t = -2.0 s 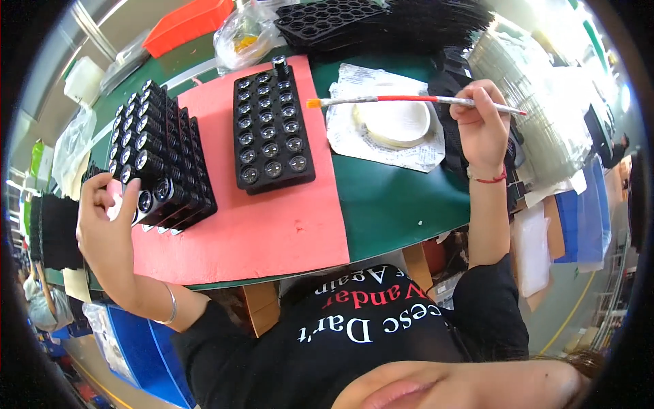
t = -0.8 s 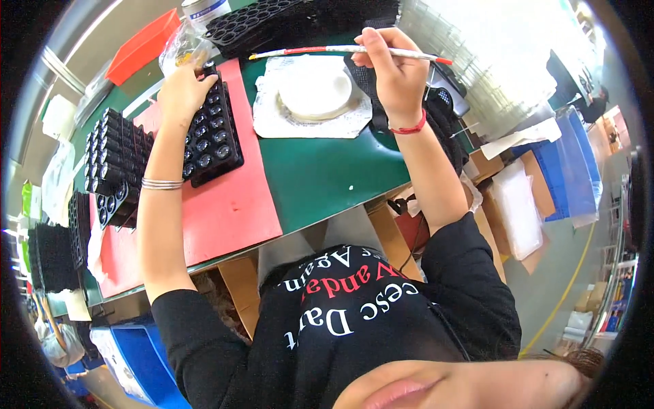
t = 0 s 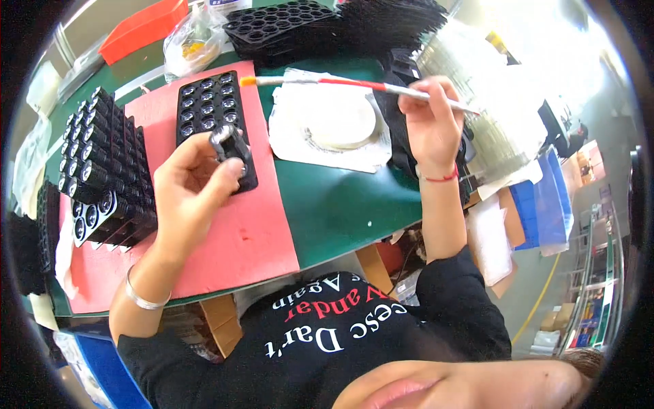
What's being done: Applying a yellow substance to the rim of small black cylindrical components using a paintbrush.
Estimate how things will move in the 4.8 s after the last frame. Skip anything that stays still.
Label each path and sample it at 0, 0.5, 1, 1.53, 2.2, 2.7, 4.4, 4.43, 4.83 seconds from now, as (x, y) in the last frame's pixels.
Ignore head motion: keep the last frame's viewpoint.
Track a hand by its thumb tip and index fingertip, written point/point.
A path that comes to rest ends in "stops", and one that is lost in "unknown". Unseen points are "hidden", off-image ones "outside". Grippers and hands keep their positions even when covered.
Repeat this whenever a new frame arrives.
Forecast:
red and white paintbrush: (363, 86) (371, 133) (373, 154) (361, 148) (366, 140) (365, 132) (357, 142) stops
small black cylindrical component: (230, 146) (261, 186) (253, 187) (247, 182) (249, 177) (245, 174) (239, 173) stops
left hand: (240, 167)/(236, 146) (273, 206)/(274, 197) (268, 202)/(258, 202) (259, 194)/(258, 188) (254, 186)/(266, 176) (247, 180)/(264, 166) (249, 181)/(252, 178) (248, 180)/(252, 177) (241, 176)/(255, 166)
right hand: (440, 90)/(428, 88) (460, 90)/(437, 103) (444, 101)/(430, 102) (439, 101)/(421, 93) (441, 100)/(424, 91) (443, 96)/(426, 80) (437, 108)/(421, 86) stops

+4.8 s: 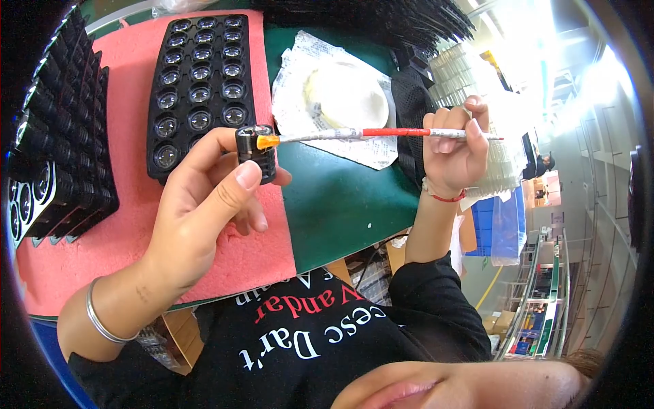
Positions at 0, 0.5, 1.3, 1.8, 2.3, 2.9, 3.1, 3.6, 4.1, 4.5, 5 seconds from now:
small black cylindrical component: (256, 153) (257, 154) (258, 155) (256, 153) (254, 151) (255, 153) (256, 152) (255, 154) (261, 155) (257, 158) (269, 167)

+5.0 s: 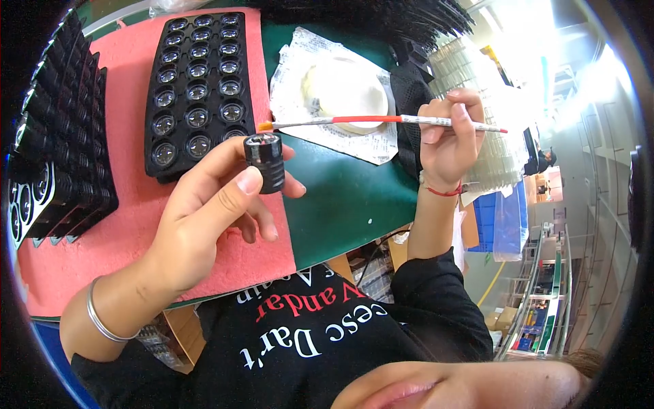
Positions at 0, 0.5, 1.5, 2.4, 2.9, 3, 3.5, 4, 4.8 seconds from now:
red and white paintbrush: (383, 119) (391, 110) (380, 129) (386, 111) (397, 111) (398, 107) (409, 85) (423, 84) (435, 96)
small black cylindrical component: (265, 163) (260, 162) (254, 166) (260, 169) (271, 166) (273, 166) (301, 214) hidden hidden
left hand: (256, 162)/(279, 151) (252, 163)/(274, 149) (266, 181)/(258, 161) (266, 183)/(265, 169) (277, 190)/(280, 161) (278, 187)/(282, 162) (297, 248)/(294, 204) unknown
right hand: (461, 107)/(448, 95) (474, 104)/(464, 92) (472, 106)/(463, 93) (471, 102)/(462, 90) (474, 104)/(467, 89) (473, 100)/(466, 88) (473, 103)/(466, 87) (471, 96)/(463, 84) (469, 102)/(466, 91)

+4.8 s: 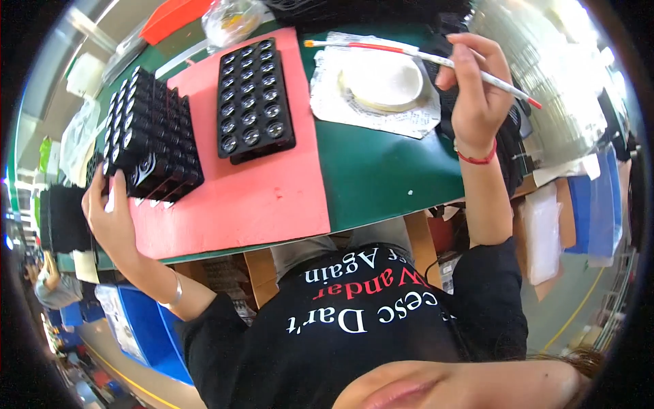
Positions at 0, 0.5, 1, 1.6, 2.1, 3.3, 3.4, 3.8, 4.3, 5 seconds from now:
red and white paintbrush: (424, 56) (456, 65) (513, 77) (494, 64) (500, 65) (543, 69) (501, 52) (451, 54) (456, 67) (419, 44)
black plastic tray with round holes: (251, 98) (261, 99) (235, 47) outside hidden hidden hidden hidden hidden hidden
small black cylindrical component: hidden hidden (396, 150) hidden hidden (295, 177) (306, 167) (291, 167) (286, 151) (267, 145)
left hand: (115, 176)/(99, 173) (281, 85)/(236, 46) (268, 41)/(216, 4) outside (332, 96)/(323, 46) (281, 170)/(291, 143) (299, 170)/(308, 147) (296, 210)/(303, 180) (299, 194)/(299, 169) (285, 176)/(283, 158)
right hand: (462, 50)/(454, 40) (480, 55)/(477, 45) (527, 61)/(529, 54) (505, 56)/(505, 52) (515, 59)/(509, 45) (529, 17)/(508, 11) (490, 10)/(469, 15) (510, 59)/(484, 61) (506, 57)/(481, 67) (494, 14)/(476, 33)

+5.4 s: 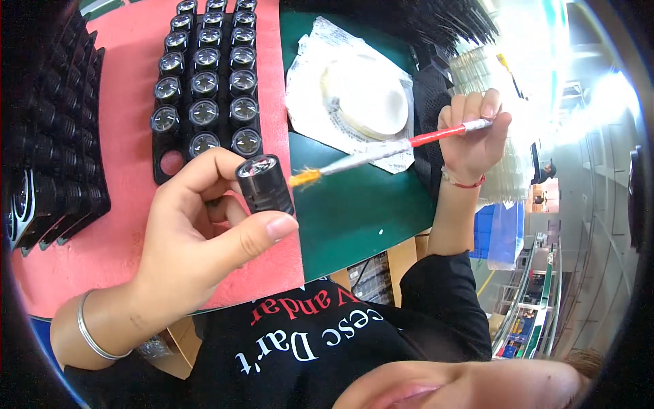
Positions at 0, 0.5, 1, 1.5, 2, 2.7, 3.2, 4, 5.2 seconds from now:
red and white paintbrush: (409, 143) (390, 138) (391, 133) (391, 129) (406, 100) (418, 82) (417, 76) (477, 129) (481, 129)
small black cylindrical component: (204, 146) (204, 146) (204, 146) (204, 146) (204, 146) (204, 146) (204, 146) (207, 151) (251, 203)
left hand: (288, 220)/(257, 188) (282, 214)/(255, 193) (276, 203)/(272, 174) (269, 196)/(274, 157) (276, 213)/(278, 166) unknown
right hand: (514, 117)/(489, 118) (501, 119)/(477, 117) (493, 110)/(473, 113) (492, 106)/(472, 112) (493, 87)/(480, 96) (498, 93)/(485, 96) (497, 94)/(482, 95) (524, 137)/(489, 127) (533, 134)/(505, 144)

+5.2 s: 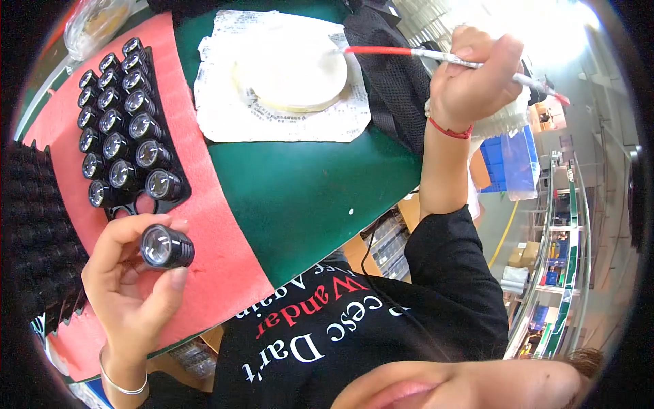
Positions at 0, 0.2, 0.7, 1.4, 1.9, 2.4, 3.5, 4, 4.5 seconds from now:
red and white paintbrush: (429, 54) (395, 62) (322, 136) (296, 116) (310, 98) (291, 117) (318, 24) stops
small black cylindrical component: (167, 247) (158, 246) (153, 219) (145, 225) (143, 226) (140, 219) hidden hidden hidden
left hand: (178, 266)/(155, 223) (171, 268)/(152, 225) (170, 245)/(154, 220) (148, 244)/(145, 217) (147, 247)/(144, 213) (158, 243)/(140, 217) unknown
right hand: (502, 40)/(469, 65) (500, 31)/(478, 56) (471, 72)/(430, 67) (437, 80)/(405, 74) (452, 58)/(417, 56) (440, 74)/(403, 73) (454, 29)/(421, 26) (461, 32)/(427, 28) (459, 31)/(424, 23)

